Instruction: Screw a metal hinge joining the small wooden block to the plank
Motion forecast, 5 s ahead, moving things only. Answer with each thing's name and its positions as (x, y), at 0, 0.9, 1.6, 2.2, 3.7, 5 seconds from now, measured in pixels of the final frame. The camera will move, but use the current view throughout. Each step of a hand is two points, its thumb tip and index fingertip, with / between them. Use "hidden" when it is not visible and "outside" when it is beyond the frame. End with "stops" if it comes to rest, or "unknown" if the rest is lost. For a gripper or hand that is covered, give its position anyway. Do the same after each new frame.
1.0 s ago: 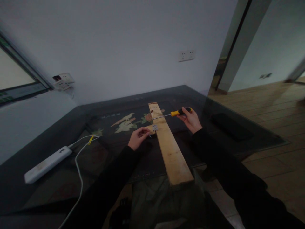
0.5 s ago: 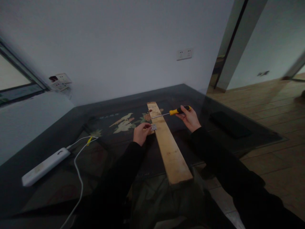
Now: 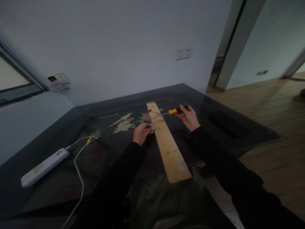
yellow and black screwdriver: (173, 111) (166, 111) (161, 111) (140, 113) (138, 110) (135, 113)
left hand: (150, 128)/(151, 127) (151, 129)/(151, 127) (151, 129)/(151, 127) (149, 128)/(148, 127) (150, 135)/(149, 126) (150, 135)/(151, 126)
right hand: (180, 105)/(184, 108) (170, 104)/(175, 100) (162, 106)/(167, 99) (134, 112)/(130, 103) (128, 108)/(127, 100) (126, 110)/(125, 101)

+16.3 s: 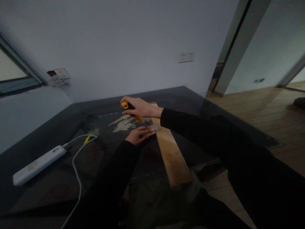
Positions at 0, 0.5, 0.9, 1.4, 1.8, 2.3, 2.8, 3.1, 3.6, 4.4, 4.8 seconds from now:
yellow and black screwdriver: (137, 117) (167, 109) (196, 123) (206, 122) (205, 123) (206, 123) (207, 123) stops
wooden plank with hinged small block: (167, 143) (167, 143) (167, 143) (167, 143) (167, 143) (167, 143) (167, 143) (167, 143) (169, 137) (182, 127) (184, 127)
left hand: (148, 136)/(152, 132) (149, 135)/(150, 127) (151, 131)/(152, 127) (153, 131)/(154, 128) (155, 133)/(157, 130) (156, 132)/(158, 130) (157, 136)/(156, 133) (167, 145)/(163, 136) (172, 143)/(169, 132) (187, 133)/(184, 123) (189, 132)/(186, 122)
right hand: (123, 112)/(122, 105) (163, 101)/(172, 96) (207, 125)/(208, 124) (207, 128)/(202, 126) (207, 130)/(203, 126) (206, 130)/(205, 124) (207, 130)/(208, 122) (197, 137)/(194, 129) (177, 143)/(175, 132) (189, 130)/(187, 124) (192, 129)/(189, 123)

